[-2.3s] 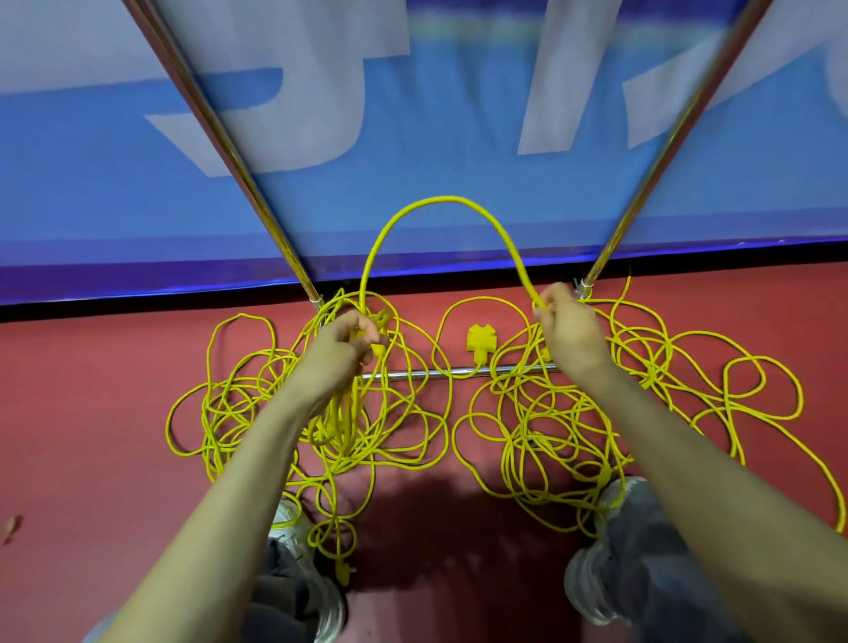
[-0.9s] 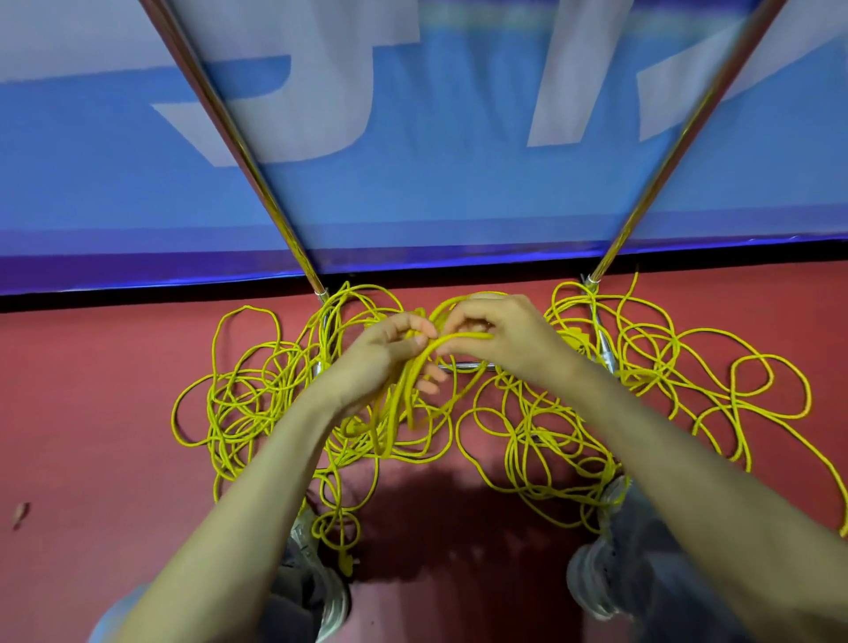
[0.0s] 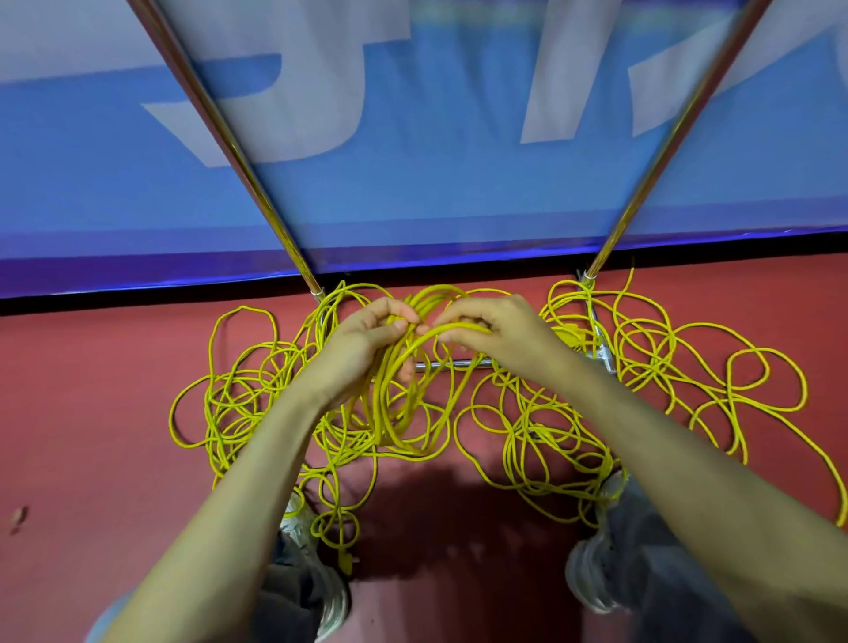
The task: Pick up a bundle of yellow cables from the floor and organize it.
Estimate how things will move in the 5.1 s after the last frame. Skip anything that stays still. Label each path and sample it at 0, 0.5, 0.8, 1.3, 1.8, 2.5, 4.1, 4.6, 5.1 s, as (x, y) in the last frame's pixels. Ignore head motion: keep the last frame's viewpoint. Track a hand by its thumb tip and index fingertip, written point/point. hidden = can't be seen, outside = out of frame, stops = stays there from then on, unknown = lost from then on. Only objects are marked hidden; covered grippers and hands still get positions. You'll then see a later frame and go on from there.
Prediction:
long yellow power cable: (413, 374) (418, 383) (406, 367) (390, 363) (399, 360) (379, 365) (413, 352) (410, 363) (407, 375)
left hand: (407, 324)/(415, 322) (433, 344)/(424, 332) (409, 336)/(389, 310) (404, 320)/(385, 310) (365, 296)/(365, 272) (383, 305)/(371, 299) (426, 337)/(397, 313) unknown
right hand: (438, 335)/(433, 325) (476, 336)/(480, 317) (498, 342)/(502, 338) (495, 303)/(479, 288) (520, 329)/(524, 332) (442, 351)/(457, 358) (473, 330)/(481, 300) unknown

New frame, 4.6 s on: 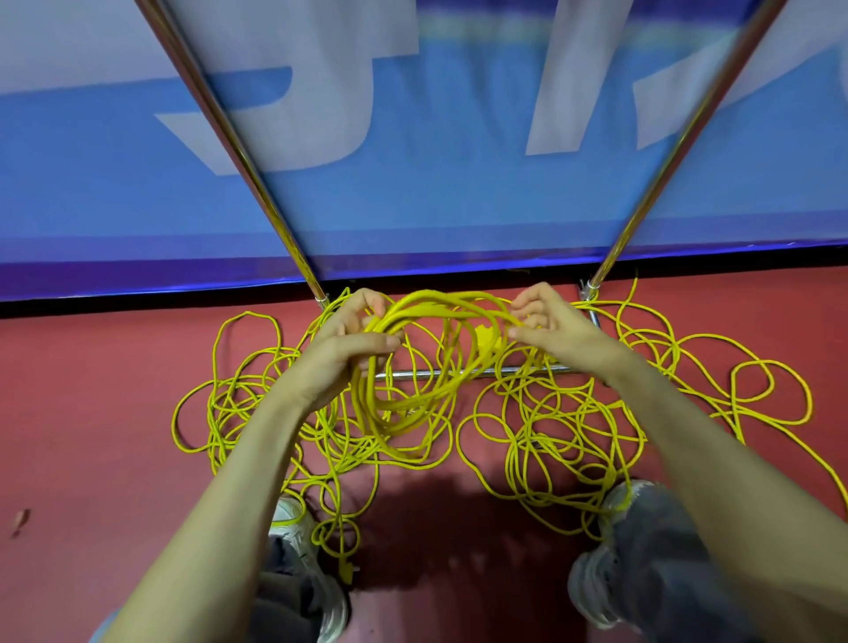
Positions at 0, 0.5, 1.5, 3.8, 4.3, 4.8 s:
long yellow power cable: (414, 372) (412, 384) (397, 382) hidden hidden (409, 382)

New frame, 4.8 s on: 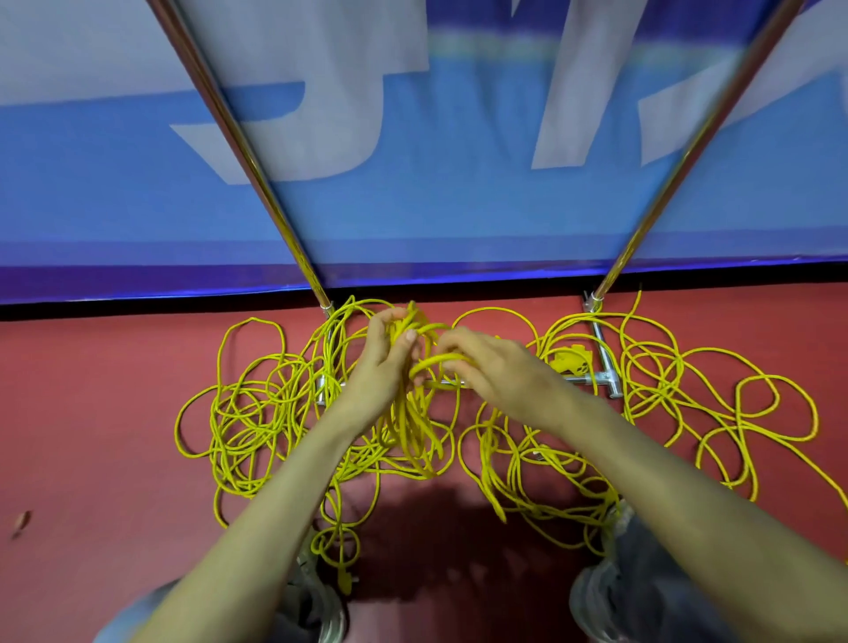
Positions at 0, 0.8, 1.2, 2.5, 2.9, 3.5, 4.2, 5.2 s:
long yellow power cable: (413, 391) (393, 364) (389, 362) (401, 386) (404, 398) (409, 416) (434, 411) (434, 350)
left hand: (410, 328)/(408, 311) (361, 288)/(365, 277) (346, 287)/(343, 276) (384, 314)/(394, 302) unknown
right hand: (444, 365)/(433, 347) (472, 412)/(455, 385) (446, 419)/(445, 426) (483, 367)/(492, 369) unknown

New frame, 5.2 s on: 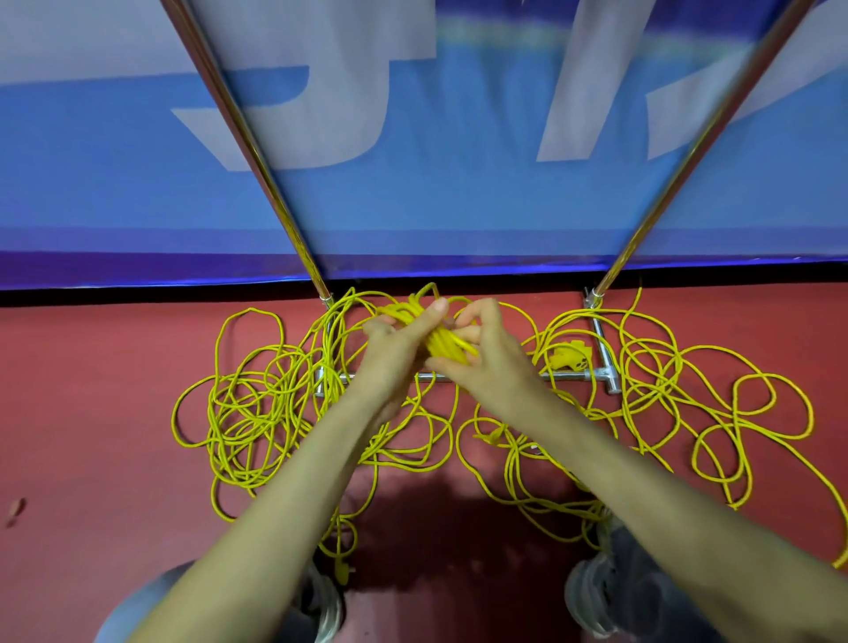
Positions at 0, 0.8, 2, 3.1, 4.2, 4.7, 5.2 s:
long yellow power cable: (437, 342) (397, 361) (380, 356) (390, 348) (401, 374) (428, 385) (435, 374)
left hand: (453, 304)/(417, 318) (406, 319)/(410, 326) (393, 296)/(392, 308) (390, 286)/(383, 312) (417, 330)/(412, 345) (445, 337)/(442, 350) (459, 347)/(447, 346)
right hand: (423, 366)/(457, 327) (518, 305)/(506, 306) (472, 333)/(461, 326) (467, 374)/(458, 361) (507, 312)/(499, 333) (434, 382)/(460, 356) (474, 325)/(480, 317)

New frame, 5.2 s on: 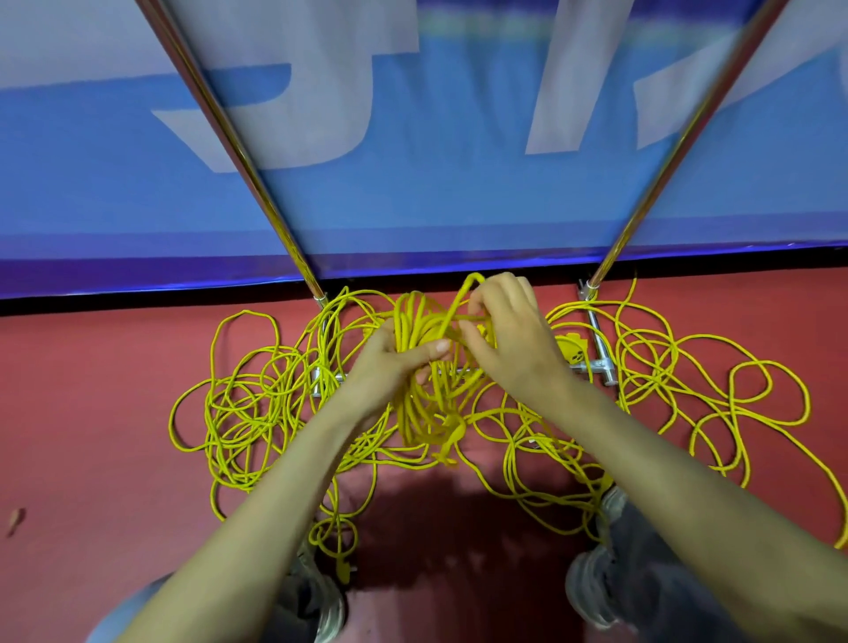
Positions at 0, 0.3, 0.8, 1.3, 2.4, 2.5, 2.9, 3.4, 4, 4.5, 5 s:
long yellow power cable: (427, 371) (412, 369) (387, 348) (407, 367) (391, 354) (377, 353) (396, 360) (366, 355) (358, 385) (407, 376) (415, 376)
left hand: (450, 343)/(437, 343) (413, 306)/(417, 323) (386, 293)/(379, 304) (414, 332)/(405, 342) (350, 284)/(356, 294) (334, 280)/(338, 287) (345, 279)/(349, 287) (360, 297)/(369, 311) (355, 321)/(358, 308) (451, 360)/(449, 326) (460, 346)/(456, 350)
right hand: (464, 321)/(470, 313) (430, 381)/(429, 358) (463, 354)/(468, 355) (489, 320)/(476, 334) (537, 357)/(520, 339) (531, 357)/(523, 348) (446, 418)/(435, 377) (471, 345)/(465, 349) (545, 310)/(549, 335) (452, 324)/(450, 356) (470, 332)/(464, 303)

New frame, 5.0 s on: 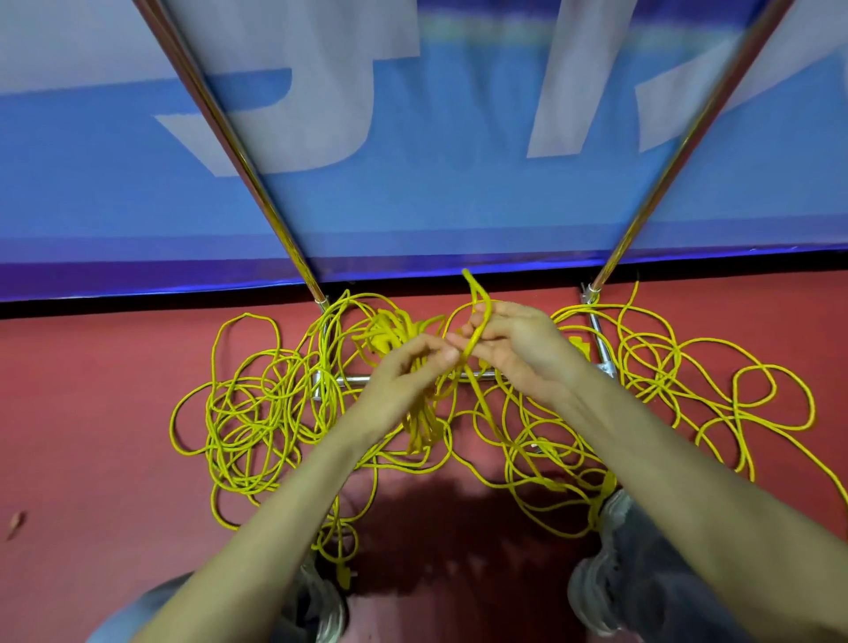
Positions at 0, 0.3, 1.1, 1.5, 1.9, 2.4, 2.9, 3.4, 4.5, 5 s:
long yellow power cable: (416, 382) (421, 381) (362, 337) (404, 366) (387, 376) (417, 363) (351, 355) (420, 380) (416, 390) (403, 355)
left hand: (461, 352)/(457, 355) (460, 366)/(463, 362) (348, 275)/(366, 290) (392, 290)/(412, 302) (413, 307)/(428, 346) (458, 344)/(450, 354) (375, 298)/(379, 317) (426, 312)/(428, 326) (419, 319)/(387, 322) (391, 329)/(360, 299)
right hand: (471, 337)/(465, 308) (464, 330)/(452, 304) (547, 361)/(537, 367) (452, 356)/(448, 348) (456, 323)/(445, 325) (442, 320)/(465, 354) (531, 353)/(532, 372) (447, 372)/(424, 351) (434, 357)/(411, 344) (432, 381)/(412, 386)

